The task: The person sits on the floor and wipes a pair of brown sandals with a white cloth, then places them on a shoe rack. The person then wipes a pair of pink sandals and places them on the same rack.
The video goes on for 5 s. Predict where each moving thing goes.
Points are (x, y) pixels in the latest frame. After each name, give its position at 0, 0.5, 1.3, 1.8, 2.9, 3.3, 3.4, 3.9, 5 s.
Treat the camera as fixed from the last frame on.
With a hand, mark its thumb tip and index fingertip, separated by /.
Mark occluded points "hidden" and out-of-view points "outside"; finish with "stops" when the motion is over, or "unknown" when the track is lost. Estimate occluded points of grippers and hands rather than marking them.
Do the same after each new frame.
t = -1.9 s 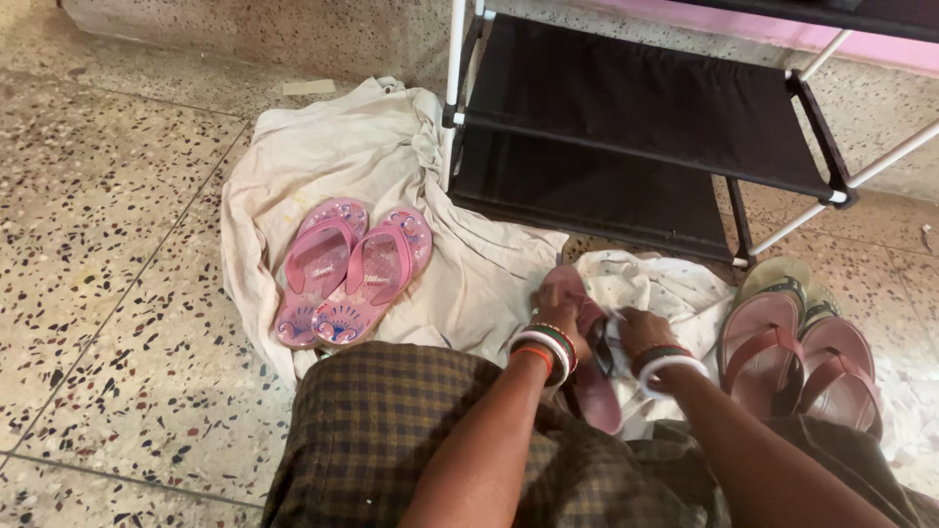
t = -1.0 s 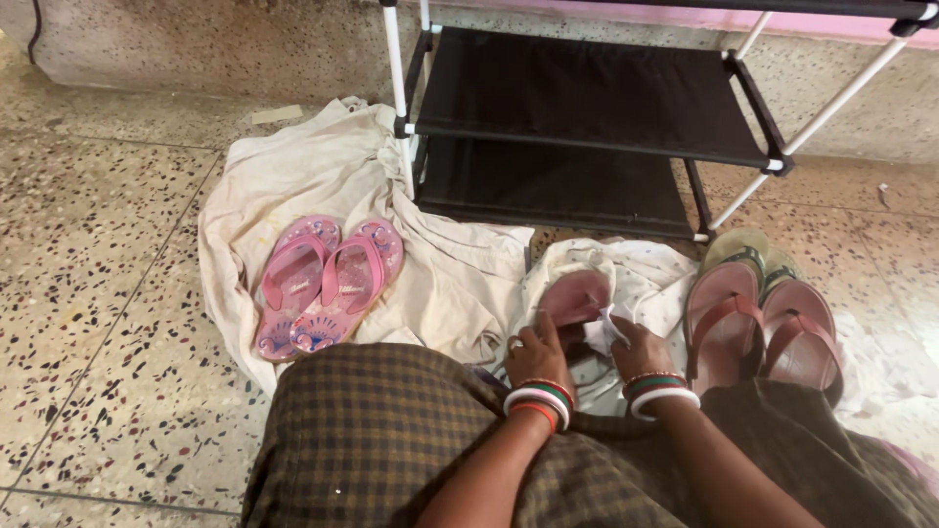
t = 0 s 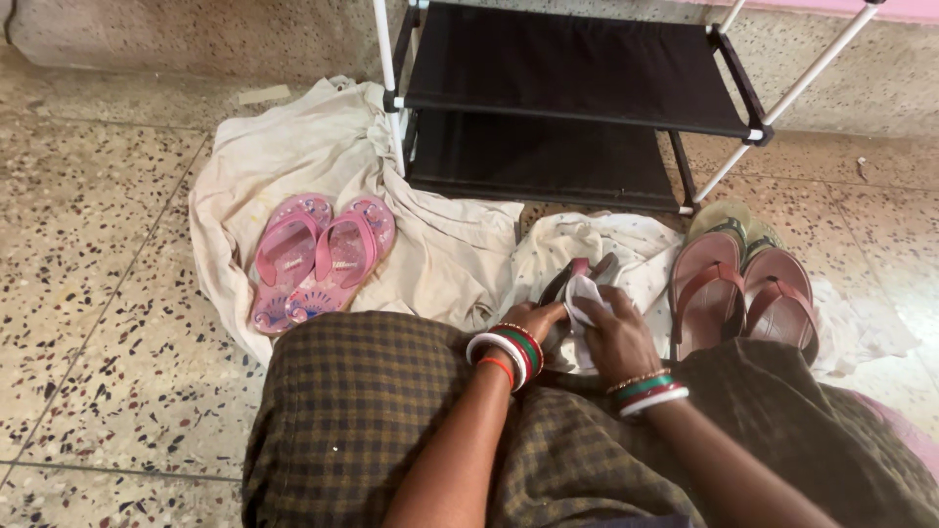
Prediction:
maroon-brown sandal: (565, 298) (544, 301) (539, 310) (537, 312) (545, 309) (552, 301) (547, 308) (563, 314) (559, 297)
small white wiping cloth: (582, 301) (654, 252) (601, 289) (609, 305) (563, 297) (562, 332) (574, 306) (565, 264) (566, 283)
left hand: (564, 307)/(550, 321) (516, 319)/(509, 285) (521, 312)/(520, 295) (524, 319)/(521, 296) (533, 317)/(527, 301) (526, 312)/(518, 304) (534, 321)/(522, 310) (550, 295)/(530, 308) (529, 292)/(536, 298)
right hand: (592, 330)/(580, 301) (673, 262)/(671, 242) (612, 286)/(598, 279) (623, 304)/(609, 295) (573, 302)/(575, 281) (564, 346)/(567, 322) (584, 314)/(591, 290) (569, 269)/(571, 251) (553, 319)/(558, 278)

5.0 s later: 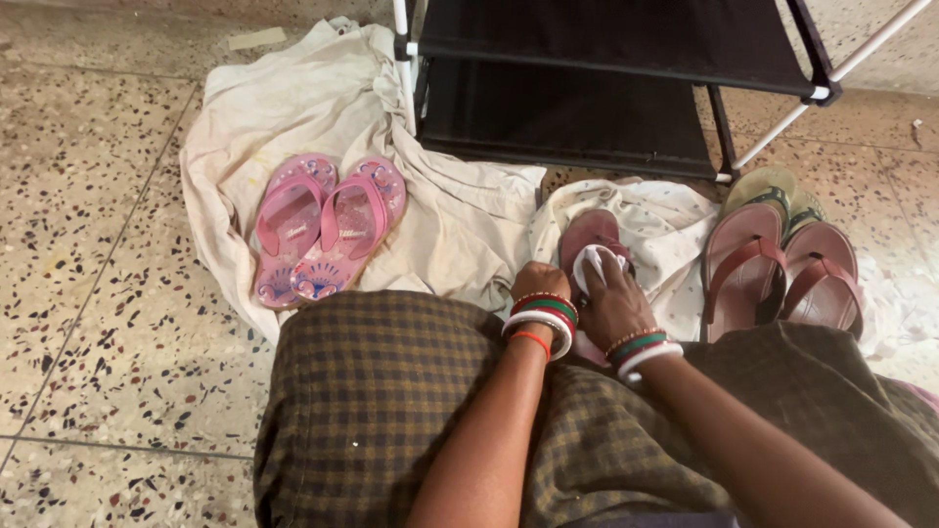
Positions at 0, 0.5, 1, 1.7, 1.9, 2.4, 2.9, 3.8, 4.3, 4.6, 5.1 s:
maroon-brown sandal: (584, 279) (589, 283) (585, 274) (590, 274) (594, 266) (590, 268) (539, 250) (680, 82) outside outside outside
small white wiping cloth: (594, 265) (590, 351) (585, 319) (595, 309) (597, 337) (596, 320) (590, 303) (581, 275) stops
left hand: (552, 273)/(558, 280) (552, 279)/(558, 284) (555, 287)/(558, 294) (584, 296)/(588, 292) (591, 317)/(592, 290) (581, 300)/(576, 277) (527, 290)/(523, 252) (638, 143)/(643, 80) outside outside outside
right hand: (579, 304)/(585, 259) (616, 367)/(606, 358) (578, 356)/(571, 342) (585, 354)/(582, 337) (598, 366)/(582, 359) (591, 358)/(587, 326) (599, 345)/(594, 305) (758, 214)/(737, 144) outside outside outside

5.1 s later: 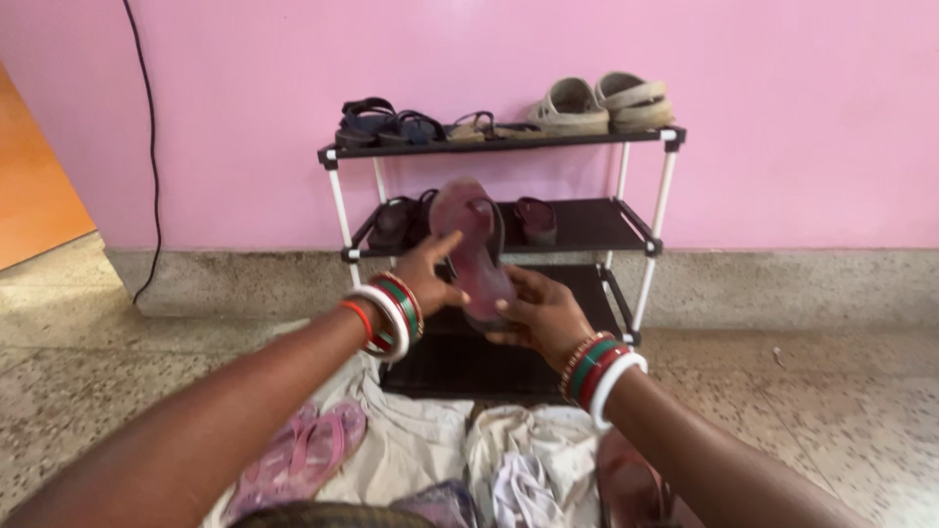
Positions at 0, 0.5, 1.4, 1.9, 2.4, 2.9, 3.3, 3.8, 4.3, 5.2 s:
maroon-brown sandal: (472, 252) (498, 234) (492, 213) (499, 209) (493, 208) (491, 209) (493, 211) (493, 215) stops
left hand: (465, 299)/(454, 229) (519, 297)/(481, 245) (493, 246)/(493, 237) (514, 254)/(517, 227) (507, 255)/(507, 235) (506, 283)/(508, 234) (503, 290)/(508, 235) (509, 300)/(503, 241) (500, 301)/(501, 243) (509, 296)/(504, 241)
right hand: (500, 299)/(500, 269) (514, 274)/(520, 254) (501, 232)/(503, 224) (541, 228)/(546, 213) (519, 234)/(524, 229) (515, 225)/(527, 226) (516, 230)/(514, 223) (513, 236)/(510, 226) (519, 235)/(512, 229) (521, 234)/(515, 231)

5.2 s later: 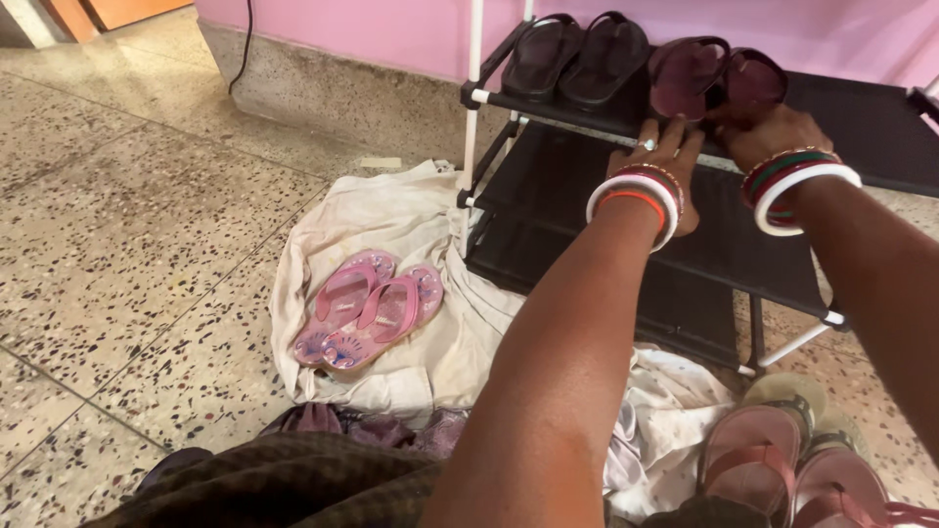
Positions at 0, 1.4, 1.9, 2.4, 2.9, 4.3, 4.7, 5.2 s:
maroon-brown sandal: (750, 88) (752, 83) (752, 108) hidden hidden hidden hidden hidden
left hand: (674, 221)/(696, 129) (657, 217)/(691, 123) (676, 192)/(693, 120) (665, 155)/(692, 102) (680, 137)/(715, 47) (525, 413)/(538, 354) (390, 334)/(383, 304) (387, 321)/(369, 318)
right hand: (723, 124)/(709, 117) (715, 131)/(716, 108) (679, 175)/(709, 113) unknown

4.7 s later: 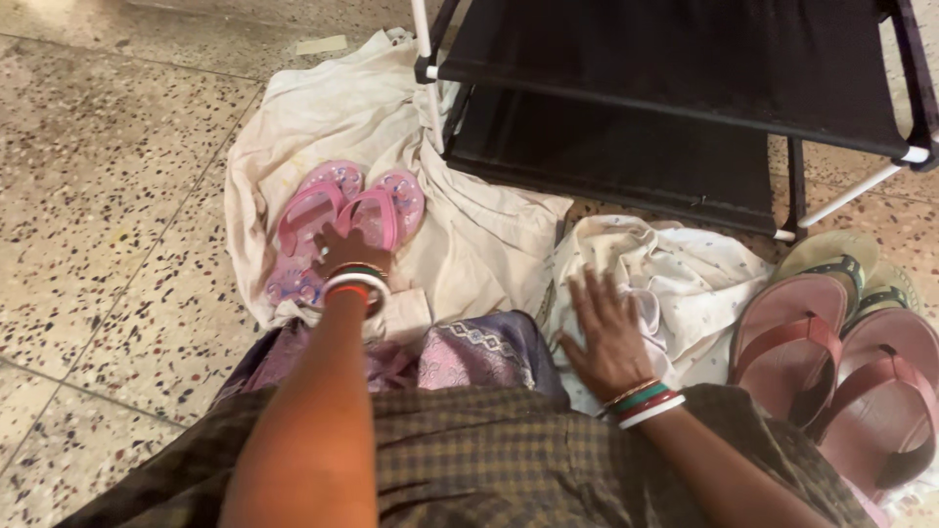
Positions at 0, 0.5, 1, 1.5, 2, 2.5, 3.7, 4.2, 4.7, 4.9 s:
small white wiping cloth: (650, 326) (650, 326) (650, 326) (614, 378) (553, 425) hidden (628, 294) (574, 307) (572, 298) (584, 302)
pink patterned flip-flop: (376, 227) (377, 228) (381, 214) (476, 214) (545, 251) (557, 252) (583, 287) stops
pink patterned flip-flop: (311, 224) (311, 224) (327, 198) (434, 195) (503, 233) (516, 243) (556, 278) stops
left hand: (378, 259)/(364, 229) (374, 246)/(355, 246) (365, 240)/(357, 222) (451, 233)/(438, 217) (523, 258)/(510, 236) (543, 260)/(521, 232) (600, 318)/(589, 304) (527, 264)/(526, 263) (558, 300)/(565, 307) (576, 305)/(586, 314)
right hand: (556, 334)/(573, 274) (521, 386)/(503, 340) (557, 323)/(552, 297) (602, 342)/(590, 314) (547, 429)/(526, 388) (513, 425)/(519, 393) (656, 261)/(648, 242) (587, 309)/(576, 302) (582, 329)/(576, 274) (587, 320)/(574, 277)

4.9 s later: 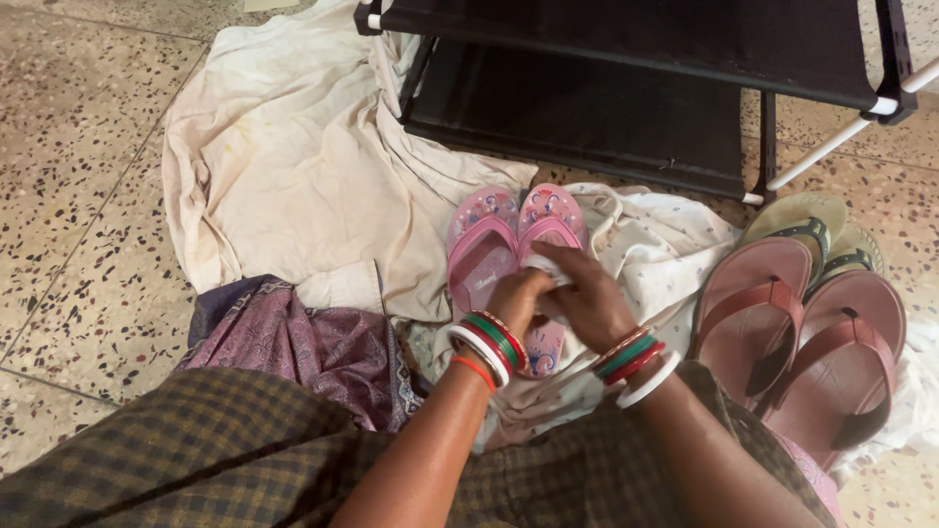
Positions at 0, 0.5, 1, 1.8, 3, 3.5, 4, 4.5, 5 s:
small white wiping cloth: (546, 274) (603, 257) (599, 257) (537, 315) (539, 317) (561, 328) (537, 412) (548, 355) (671, 311)
pink patterned flip-flop: (547, 257) (542, 279) (528, 269) (529, 280) (518, 299) (522, 304) (525, 308) (523, 307) (581, 297)
pink patterned flip-flop: (478, 260) (475, 256) (455, 287) stops
left hand: (543, 276)/(554, 286) (516, 273)/(504, 247) (521, 278)/(513, 264) (496, 264)/(536, 271) (510, 289)/(540, 295) (511, 293)/(537, 300) (511, 297)/(537, 302) (515, 296)/(539, 304) (575, 285)/(577, 284)
right hand: (552, 292)/(538, 246) (606, 254)/(612, 220) (606, 251)/(606, 221) (552, 334)/(535, 300) (547, 328)/(539, 291) (560, 346)/(559, 303) (552, 409)/(526, 371) (554, 368)/(539, 326) (691, 314)/(692, 277)

